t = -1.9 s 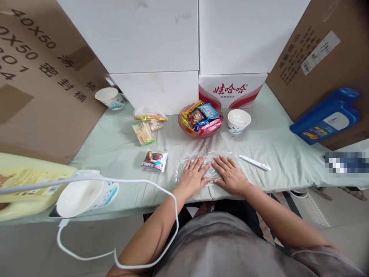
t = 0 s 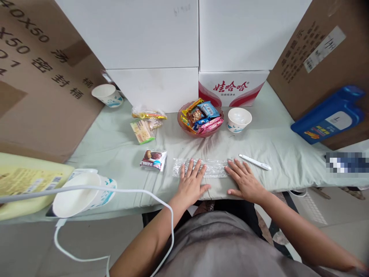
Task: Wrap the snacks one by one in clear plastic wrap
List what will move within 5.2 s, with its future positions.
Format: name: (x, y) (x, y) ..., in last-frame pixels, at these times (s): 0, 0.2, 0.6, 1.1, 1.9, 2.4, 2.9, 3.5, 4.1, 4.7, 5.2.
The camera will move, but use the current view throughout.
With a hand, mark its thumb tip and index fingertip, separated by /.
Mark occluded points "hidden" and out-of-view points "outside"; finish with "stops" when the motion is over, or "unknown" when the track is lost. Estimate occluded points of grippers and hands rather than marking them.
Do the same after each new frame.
clear plastic wrap sheet: (208, 168) (209, 173) (217, 177) (204, 164) (203, 168) (205, 166) (206, 169) (207, 165) (211, 164) (239, 116) (234, 118)
left hand: (208, 183)/(207, 165) (215, 190)/(215, 173) (220, 206)/(227, 186) (215, 193)/(213, 170) (206, 188)/(208, 179) (195, 163)/(203, 162) (204, 166)/(205, 162) (199, 169)/(206, 154) (203, 167)/(204, 165) (197, 163)/(202, 162) (198, 163)/(202, 163)
right hand: (227, 193)/(225, 167) (238, 197)/(233, 183) (242, 195)/(232, 195) (206, 155)/(200, 151) (202, 162)/(198, 159) (205, 182)/(202, 166) (215, 182)/(212, 179) (212, 159)/(211, 159) (221, 150)/(218, 148) (243, 119)/(238, 117) (237, 120)/(235, 116)

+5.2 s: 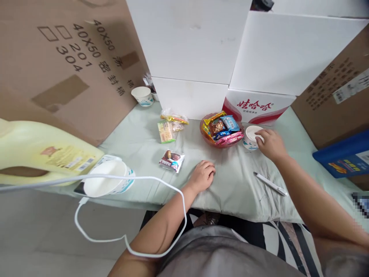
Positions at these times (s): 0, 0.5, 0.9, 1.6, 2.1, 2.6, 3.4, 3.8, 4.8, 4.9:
brown and white snack packet: (172, 161) (172, 161) (189, 162) (212, 184) (213, 186) (210, 179) (215, 183) (217, 176) (226, 169) (225, 174)
clear plastic wrap sheet: (172, 161) (172, 161) (190, 163) (213, 181) (215, 187) (208, 180) (216, 185) (221, 175) (227, 171) (225, 176)
white utility knife: (270, 184) (260, 181) (260, 182) (220, 181) (248, 178) (263, 189) stops
left hand: (211, 172)/(216, 173) (188, 162)/(197, 152) (191, 162)/(191, 156) (225, 199)/(214, 186) (207, 182)/(209, 180) (195, 177)/(196, 172) (204, 176)/(205, 176) (202, 166)/(202, 167) (214, 172)/(215, 173) (212, 169)/(212, 172)
right hand: (257, 138)/(254, 134) (262, 186)/(261, 179) (262, 185)/(261, 179) (224, 186)/(221, 179) (249, 180)/(248, 175) (217, 186)/(218, 181) (228, 183)/(225, 180) (243, 170)/(240, 169) (232, 177)/(235, 163) (235, 174)/(234, 167)

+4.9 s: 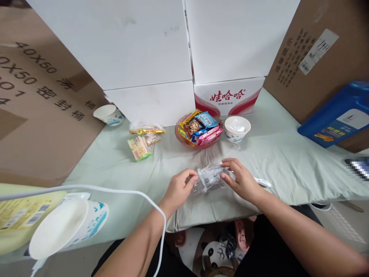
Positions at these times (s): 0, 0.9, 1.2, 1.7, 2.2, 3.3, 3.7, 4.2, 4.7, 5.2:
brown and white snack packet: (212, 177) (213, 170) (212, 113) (184, 124) (188, 124) stops
clear plastic wrap sheet: (210, 180) (195, 184) (203, 185) (194, 174) (207, 188) (204, 200) (204, 199) (204, 198) (212, 191) (211, 183)
white utility knife: (262, 182) (262, 182) (262, 182) (262, 182) (262, 182) (262, 182) (262, 182) (262, 182) (252, 159) (267, 173)
left hand: (196, 176)/(197, 179) (193, 195)/(194, 185) (195, 202)/(196, 182) (198, 198)/(196, 183) (185, 212)/(194, 183) (185, 208)/(184, 203) (181, 203)/(184, 187) (177, 187)/(178, 180) (202, 208)/(207, 189) (187, 186)/(191, 177)
right hand: (221, 175)/(219, 167) (215, 181)/(214, 168) (208, 127)/(211, 109) (186, 135)/(179, 131) (233, 197)/(226, 183) (233, 203)/(225, 187) (233, 173)/(232, 174) (236, 173)/(236, 174) (250, 159)/(250, 156) (240, 195)/(239, 186)

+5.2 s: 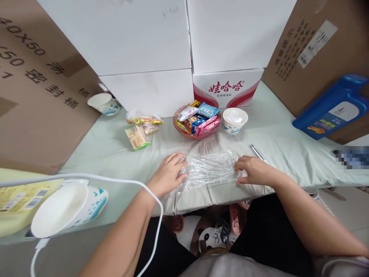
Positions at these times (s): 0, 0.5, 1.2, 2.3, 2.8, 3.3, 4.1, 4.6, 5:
clear plastic wrap sheet: (209, 171) (203, 170) (206, 166) (201, 167) (215, 165) (217, 164) (214, 169) (209, 165) (202, 188)
left hand: (186, 174)/(189, 166) (172, 190)/(174, 193) (176, 163)/(176, 163) (215, 190)/(216, 172) (218, 205)/(223, 195) (217, 194)/(223, 183) (214, 189)/(213, 185) (208, 174)/(202, 176) (206, 171)/(206, 171)
right hand: (236, 181)/(235, 173) (240, 178)/(238, 181) (235, 157)/(233, 158) (233, 174)/(233, 173) (236, 165)/(218, 165) (227, 152)/(220, 144) (214, 171)/(212, 154) (215, 179)/(209, 176) (210, 199)/(200, 197)

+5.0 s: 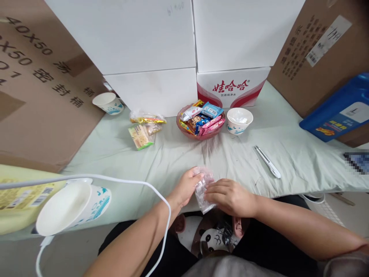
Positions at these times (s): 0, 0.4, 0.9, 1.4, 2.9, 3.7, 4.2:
clear plastic wrap sheet: (205, 190) (214, 183) (213, 181) (216, 176) (240, 116) stops
white utility knife: (268, 162) (268, 162) (268, 162) (268, 162) hidden (257, 150) (214, 170)
green and tan cracker packet: (141, 136) (141, 136) (141, 136) (141, 136) (146, 136) (217, 168) (206, 175)
clear plastic wrap sheet: hidden hidden hidden hidden (149, 136) (217, 165) (208, 174)
left hand: (210, 173)/(210, 172) (209, 173)/(220, 176) (213, 183)/(211, 175) (212, 181)/(209, 178) (154, 141)/(142, 138) (205, 176)/(209, 177) (205, 175)/(208, 163)
right hand: (214, 202)/(203, 199) (213, 184)/(217, 180) (214, 175)/(218, 176) (214, 182)/(215, 164) (251, 144)/(257, 139) (259, 152)/(254, 148) (220, 177)/(210, 171)

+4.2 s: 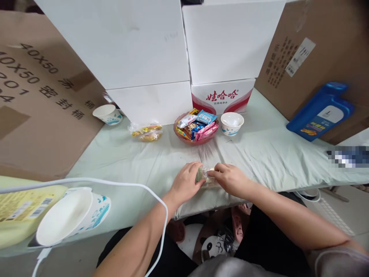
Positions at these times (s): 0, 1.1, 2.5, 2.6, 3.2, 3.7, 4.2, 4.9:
white utility knife: (210, 171) (268, 163) stops
green and tan cracker packet: (203, 176) (209, 178) (199, 118) (199, 114) (203, 116) stops
clear plastic wrap sheet: (205, 176) (208, 201) (209, 167) (207, 168) (202, 186) (206, 178) (207, 173) (210, 179)
left hand: (202, 178)/(205, 166) (196, 187)/(201, 166) (194, 206)/(195, 176) (194, 207)/(193, 176) (198, 194)/(199, 172) (191, 168)/(189, 159) (194, 219)/(194, 200) (188, 177)/(190, 175)
right hand: (216, 178)/(207, 174) (217, 189)/(212, 175) unknown

